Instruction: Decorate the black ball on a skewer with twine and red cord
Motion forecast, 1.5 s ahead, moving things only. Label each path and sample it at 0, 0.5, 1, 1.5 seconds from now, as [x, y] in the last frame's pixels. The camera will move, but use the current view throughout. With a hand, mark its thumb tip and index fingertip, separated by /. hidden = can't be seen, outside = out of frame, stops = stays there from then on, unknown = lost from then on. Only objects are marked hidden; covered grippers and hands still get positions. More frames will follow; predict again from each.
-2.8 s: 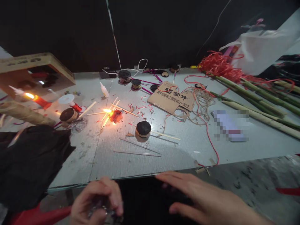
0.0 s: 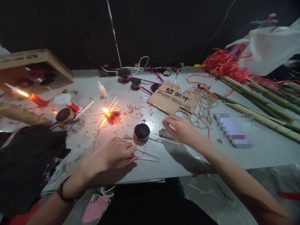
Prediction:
thin clear plastic rod: [142, 152] [140, 146] [142, 144] [141, 138]
left hand: [136, 154]/[129, 159] [131, 148]/[130, 153] [132, 145]/[132, 151] [132, 142]/[135, 143]
right hand: [165, 124]/[163, 125] [154, 114]/[150, 116] [158, 122]/[157, 123] [149, 160]/[144, 152]

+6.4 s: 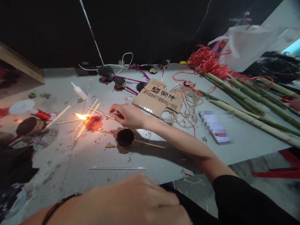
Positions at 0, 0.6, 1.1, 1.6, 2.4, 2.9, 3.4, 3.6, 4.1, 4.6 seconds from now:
thin clear plastic rod: [103, 114] [102, 115] [102, 115] [102, 115] [127, 110] [152, 115] [156, 113] [156, 114] [155, 115] [154, 116]
left hand: outside [169, 214]/[164, 218] [170, 215]/[161, 215] [169, 214]/[163, 217] [166, 207]/[163, 217] [165, 217]/[162, 216] [163, 213]/[165, 219] [162, 217]/[167, 221] [165, 217]/[168, 217] [165, 213]/[167, 217]
right hand: [113, 116]/[110, 114] [115, 118]/[112, 118] [112, 118]/[110, 118] [114, 117]/[111, 117] [134, 112]/[132, 113] [163, 116]/[162, 118] [170, 114]/[167, 115] [169, 115]/[166, 116] [167, 116]/[165, 117] [167, 117]/[165, 118]

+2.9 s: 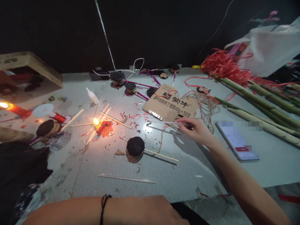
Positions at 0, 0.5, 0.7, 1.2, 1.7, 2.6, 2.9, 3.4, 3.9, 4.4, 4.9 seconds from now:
thin clear plastic rod: [164, 122] [168, 121] [168, 121] [167, 122] [166, 123] [167, 118] [169, 116] [164, 125] [163, 124] [165, 119] [165, 119]
left hand: outside outside outside outside outside [145, 124]/[147, 122] [146, 124]/[146, 126] [125, 140]/[126, 142] [121, 139]/[128, 134] [119, 137]/[125, 132] [121, 136]/[125, 136]
right hand: [177, 125]/[174, 126] [184, 123]/[180, 124] [183, 124]/[179, 124] [181, 125]/[178, 125] [180, 126]/[177, 126] [186, 123]/[180, 122] [187, 120]/[183, 120] [178, 127]/[175, 128] [177, 127]/[174, 127] [180, 124]/[176, 124] [180, 123]/[177, 123]

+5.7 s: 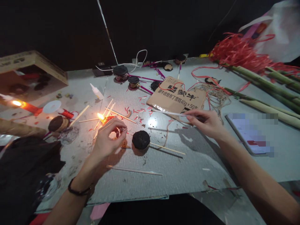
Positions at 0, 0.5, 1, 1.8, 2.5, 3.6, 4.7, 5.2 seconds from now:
thin clear plastic rod: [170, 113] [170, 113] [170, 114] [168, 118] [159, 129] [161, 133] [163, 143] [163, 143]
left hand: [127, 130]/[127, 131] [126, 130]/[124, 132] [130, 132]/[124, 134] [128, 132]/[134, 127] [133, 137]/[134, 137] [136, 140]/[138, 142] [146, 147]/[147, 150] [147, 150]/[149, 151]
right hand: [184, 117]/[182, 117] [184, 118]/[182, 118] [184, 118]/[181, 119] [183, 121]/[179, 122] [179, 129]/[174, 129] [177, 133]/[173, 133] [165, 147]/[160, 146] [165, 147]/[160, 147]

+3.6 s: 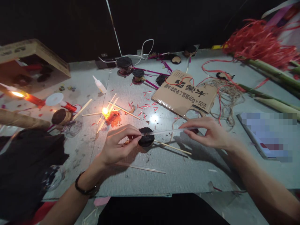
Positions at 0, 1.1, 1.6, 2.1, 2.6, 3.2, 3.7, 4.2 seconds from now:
thin clear plastic rod: [166, 131] [168, 141] [168, 141] [167, 143] [167, 144] [168, 142] [173, 138] [173, 140]
left hand: [140, 137]/[143, 139] [150, 145]/[152, 148] [151, 148]/[154, 149] [152, 151]/[154, 151] [153, 152]/[153, 154] [152, 150]/[152, 153] [148, 146]/[149, 148] [148, 147]/[149, 150]
right hand: [184, 131]/[179, 131] [170, 146]/[164, 144] [170, 146]/[165, 145] [171, 145]/[165, 144] [172, 145]/[166, 144] [171, 145]/[166, 143] [177, 139]/[173, 136] [178, 140]/[173, 139]

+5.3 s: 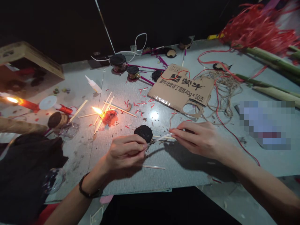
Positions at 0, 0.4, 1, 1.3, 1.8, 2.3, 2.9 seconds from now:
thin clear plastic rod: [170, 135] [169, 134] [170, 134] [170, 138] [162, 115] [117, 104] [115, 107]
left hand: [146, 150]/[147, 154] [145, 147]/[146, 153] [143, 145]/[143, 151] [144, 146]/[145, 152] [91, 122]/[84, 121] [85, 122]/[81, 120] [86, 124]/[84, 124]
right hand: [176, 134]/[171, 133] [175, 134]/[171, 133] [179, 133]/[175, 131] [177, 137]/[173, 137] [171, 118]/[160, 115] [126, 103]/[120, 105] [125, 108]/[117, 109]

